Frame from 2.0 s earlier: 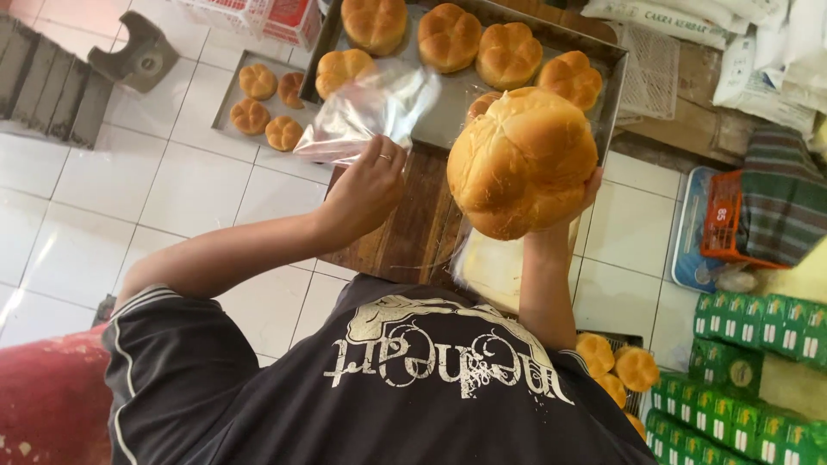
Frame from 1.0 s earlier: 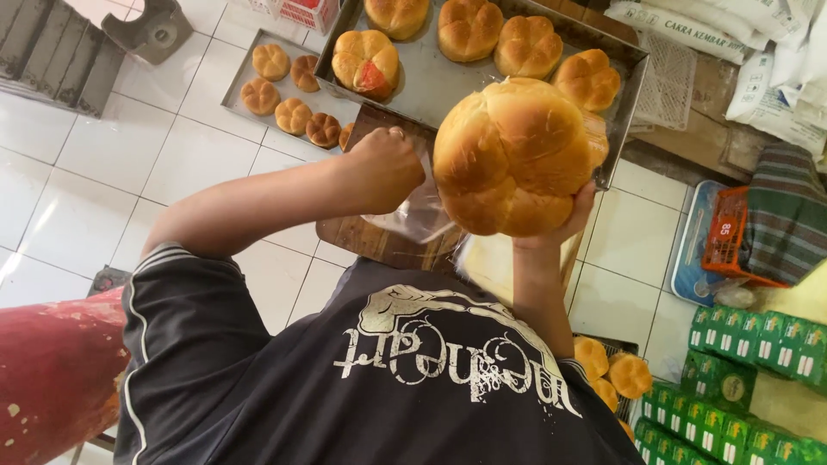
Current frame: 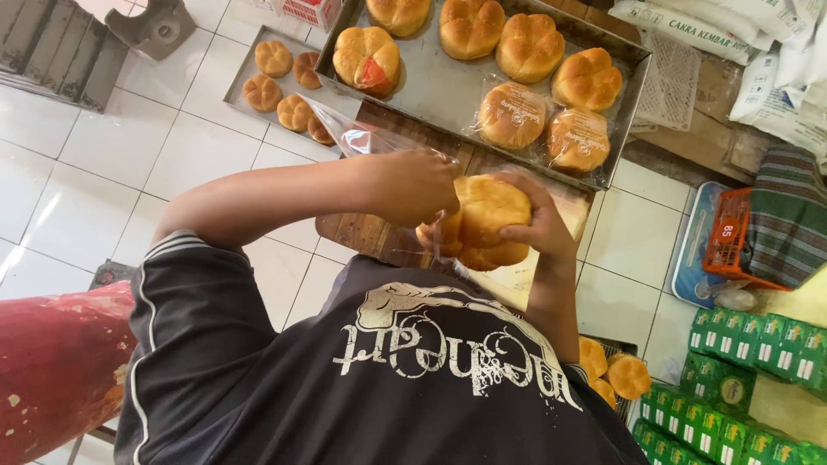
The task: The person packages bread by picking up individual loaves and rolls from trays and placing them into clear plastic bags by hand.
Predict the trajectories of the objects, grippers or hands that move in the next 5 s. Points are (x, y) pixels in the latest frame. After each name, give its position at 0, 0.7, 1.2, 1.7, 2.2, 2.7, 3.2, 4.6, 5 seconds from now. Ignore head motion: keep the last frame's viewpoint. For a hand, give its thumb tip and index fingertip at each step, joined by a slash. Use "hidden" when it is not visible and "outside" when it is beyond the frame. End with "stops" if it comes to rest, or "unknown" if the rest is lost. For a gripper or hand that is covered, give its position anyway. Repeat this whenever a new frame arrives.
golden flower-shaped bread loaf: (486, 222) (528, 212) (489, 219) (457, 221) (451, 213) (480, 186) (483, 252) (504, 266) (519, 274)
clear printed plastic bag: (381, 161) (430, 134) (440, 222) (450, 218) (466, 202) (529, 163) (497, 229) (509, 257) (522, 264)
left hand: (429, 217)/(437, 215) (471, 185)/(465, 176) (444, 215)/(446, 212) (490, 206)/(486, 201) (507, 172)/(497, 169) (557, 197)/(569, 168) (480, 177)/(497, 177) (512, 217)/(541, 194) (516, 245)/(553, 214)
right hand: (497, 245)/(492, 177) (469, 280)/(577, 233) (478, 269)/(482, 203) (476, 231)/(473, 197) (472, 223)/(511, 176) (502, 229)/(508, 177) (569, 221)/(522, 186) (540, 202)/(556, 194) (568, 216)/(564, 212)

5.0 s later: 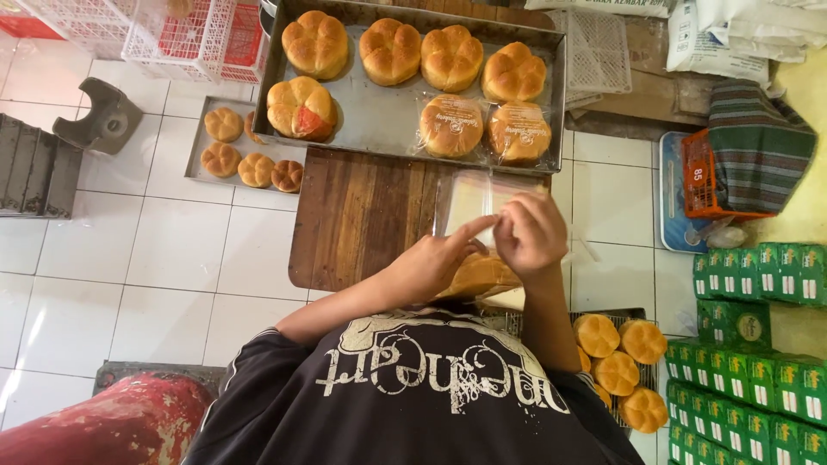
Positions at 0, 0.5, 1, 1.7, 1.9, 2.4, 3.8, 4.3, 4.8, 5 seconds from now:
golden flower-shaped bread loaf: (476, 275) (458, 272) (440, 264) (386, 245) (382, 244) (391, 242) (385, 156) (389, 117) stops
clear printed plastic bag: (476, 265) (460, 265) (443, 256) (387, 235) (382, 234) (390, 240) (385, 156) (389, 117) stops
left hand: (466, 248)/(491, 210) (454, 236)/(488, 212) (431, 223)/(442, 191) (358, 204)/(365, 192) (353, 204)/(357, 191) (351, 207)/(355, 196) (347, 140)/(358, 133) (346, 137)/(349, 144) (399, 183)/(405, 181) (465, 240)/(468, 212)
right hand: (505, 209)/(502, 205) (490, 214)/(494, 208) (729, 229)/(719, 221) (424, 220)/(430, 201) (416, 213)/(420, 192) (433, 215)/(423, 199) (438, 166)/(436, 165) (425, 149)/(427, 152) (550, 184)/(511, 173) (646, 229)/(609, 201)

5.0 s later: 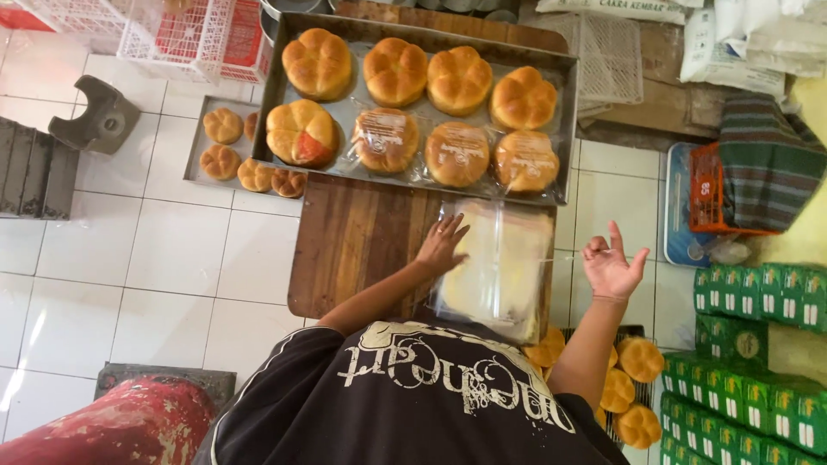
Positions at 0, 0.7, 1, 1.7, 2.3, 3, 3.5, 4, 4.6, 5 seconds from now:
bread loaf with red topping: (301, 133) (301, 133) (301, 133) (301, 133) (301, 133) (301, 133) (291, 124) (319, 109) (331, 158) (371, 270)
clear printed plastic bag: (494, 265) (491, 258) (472, 226) (456, 255) (386, 249) (279, 183) (223, 161) (258, 152) (341, 218) (391, 308)
left hand: (462, 255)/(466, 227) (465, 241)/(472, 236) (473, 244)/(478, 244) (425, 237)/(425, 208) (354, 206)/(335, 210) (278, 209)/(265, 224) (256, 191)/(252, 197) (304, 196)/(317, 191) (361, 235)/(371, 241) (376, 274)/(404, 280)
right hand: (646, 249)/(609, 219) (555, 247)/(567, 243) (476, 238)/(508, 203) (488, 206)/(478, 211) (458, 181)/(450, 198) (361, 118)/(376, 115) (358, 101)/(377, 118) (396, 113)/(387, 113) (449, 152)/(428, 136) (465, 215)/(442, 176)

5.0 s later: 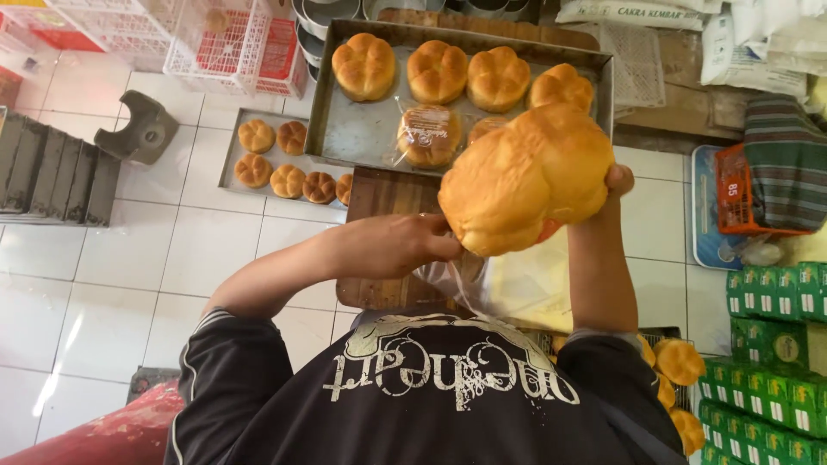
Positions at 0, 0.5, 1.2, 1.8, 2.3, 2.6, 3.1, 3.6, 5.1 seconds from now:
bread loaf with red topping: (526, 178) (527, 272) (511, 261) (521, 281) (465, 297) (456, 281) (444, 209) (463, 224) (452, 197)
clear printed plastic bag: (459, 278) (420, 277) (435, 265) (464, 288) (465, 283) (453, 267) (427, 228) (456, 223) (435, 201)
left hand: (437, 250)/(465, 256) (465, 253)/(472, 256) (461, 190)/(471, 192) (469, 239)/(483, 238) (512, 284)/(513, 274) (504, 276)/(504, 277) (472, 208)/(464, 208) (464, 216)/(456, 211) (397, 187)/(404, 189)
right hand: (526, 193)/(499, 158) (527, 284)/(496, 220) (563, 292)/(541, 194) (566, 316)/(579, 223) (461, 300)/(458, 279) (458, 292)/(472, 288) (474, 257)/(489, 222) (451, 236)/(466, 219) (481, 212)/(479, 213)

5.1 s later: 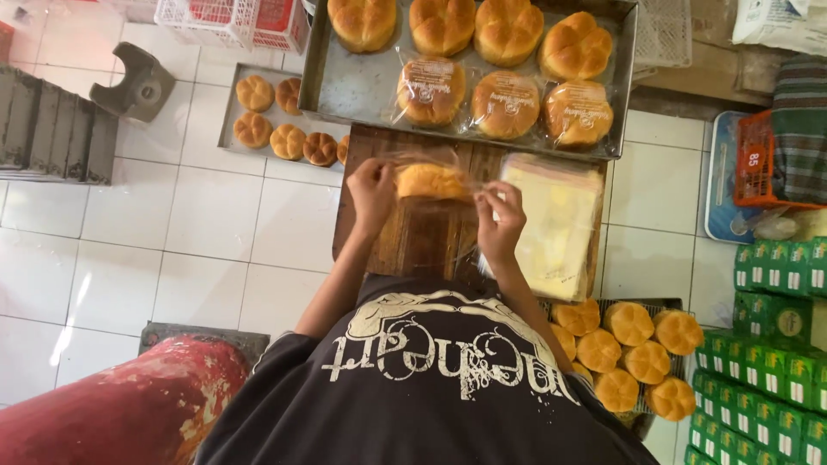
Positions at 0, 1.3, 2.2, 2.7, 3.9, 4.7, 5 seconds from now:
bread loaf with red topping: (430, 182) (460, 230) (442, 245) (435, 243) (434, 233) (375, 128) (339, 110)
clear printed plastic bag: (430, 181) (460, 220) (448, 236) (441, 234) (434, 233) (375, 128) (339, 111)
left hand: (391, 167)/(398, 168) (446, 187)/(445, 188) (443, 204)/(452, 182) (402, 203)/(410, 185) (393, 215)/(395, 212) (327, 114)/(337, 118) (297, 100)/(299, 107)
right hand: (478, 193)/(476, 194) (524, 194)/(520, 194) (528, 155)/(520, 156) (554, 202)/(551, 199) (472, 211)/(466, 213) (421, 151)/(415, 147) (380, 120)/(371, 124)

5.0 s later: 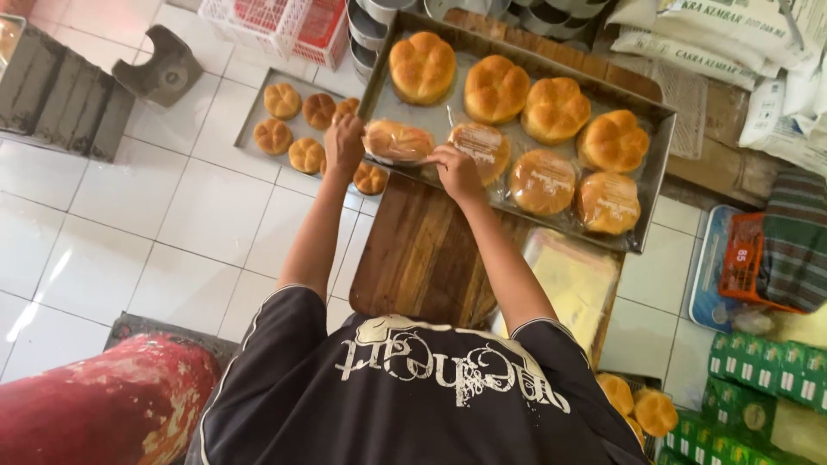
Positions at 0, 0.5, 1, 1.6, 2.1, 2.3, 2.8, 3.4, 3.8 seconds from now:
bread loaf with red topping: (398, 141) (405, 108) (415, 123) stops
clear printed plastic bag: (398, 141) (405, 108) (415, 122) stops
clear printed plastic bag: hidden hidden (570, 304) (570, 304) (570, 304) (570, 304) (581, 301) (575, 299) (538, 274)
left hand: (360, 123)/(360, 129) (371, 101)/(364, 110) (370, 147)/(367, 145) (430, 178)/(426, 159) (518, 317)/(535, 297) (519, 303)/(522, 295) (564, 271)/(562, 272) (555, 289)/(550, 258) (494, 248)/(468, 196)
right hand: (434, 157)/(425, 160) (447, 116)/(440, 127) (454, 197)/(448, 195) (683, 337)/(648, 325) (595, 325)/(601, 317) (594, 315)/(595, 310) (584, 297)/(607, 281) (604, 267)/(609, 225) (570, 231)/(572, 222)

